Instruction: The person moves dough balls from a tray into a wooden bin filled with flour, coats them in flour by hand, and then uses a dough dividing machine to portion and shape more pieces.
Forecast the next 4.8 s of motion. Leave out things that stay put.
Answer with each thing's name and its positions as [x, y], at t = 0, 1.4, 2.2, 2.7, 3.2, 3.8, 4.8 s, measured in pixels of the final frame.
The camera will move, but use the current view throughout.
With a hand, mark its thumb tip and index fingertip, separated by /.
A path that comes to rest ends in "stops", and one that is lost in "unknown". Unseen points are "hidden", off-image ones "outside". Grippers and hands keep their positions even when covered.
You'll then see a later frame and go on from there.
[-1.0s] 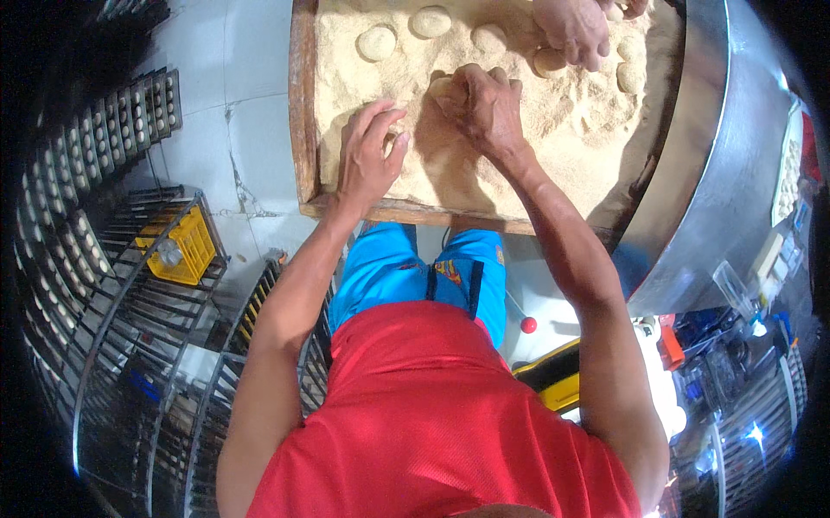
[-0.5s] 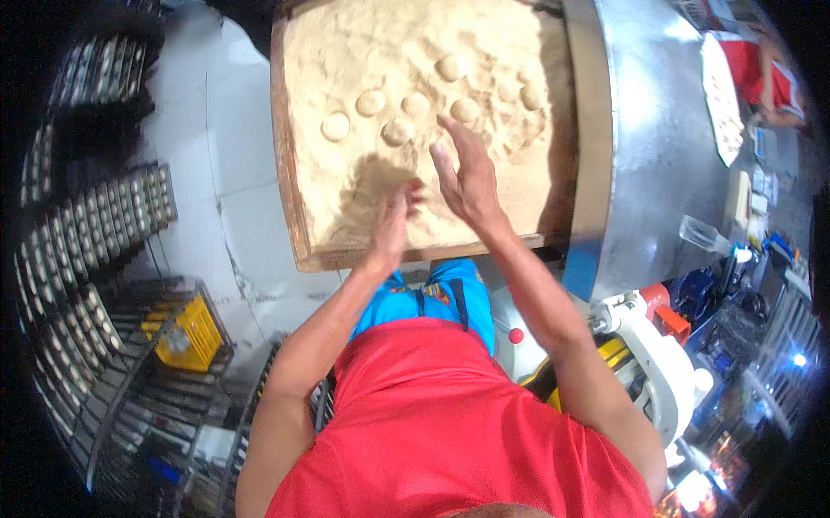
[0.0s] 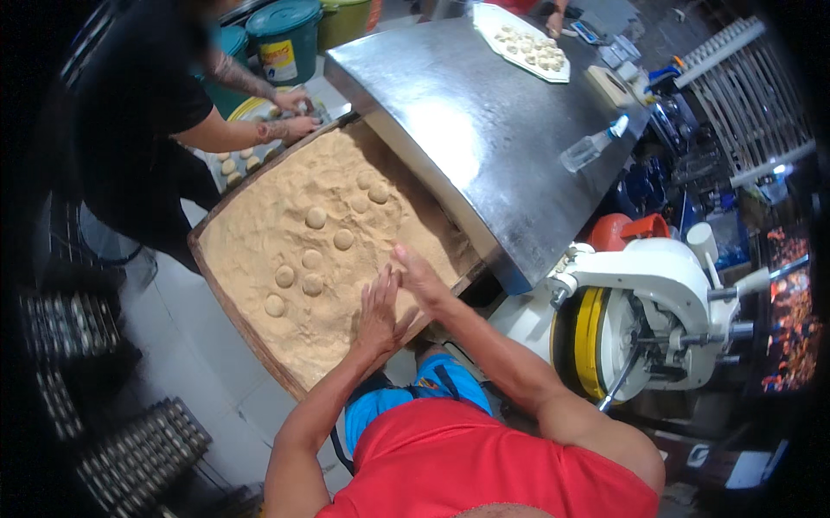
right hand: [398, 259]/[405, 242] [483, 233]/[493, 200] [402, 231]/[405, 195] [412, 224]/[420, 189] [481, 228]/[491, 196] [498, 239]/[510, 209] [487, 252]/[503, 219]

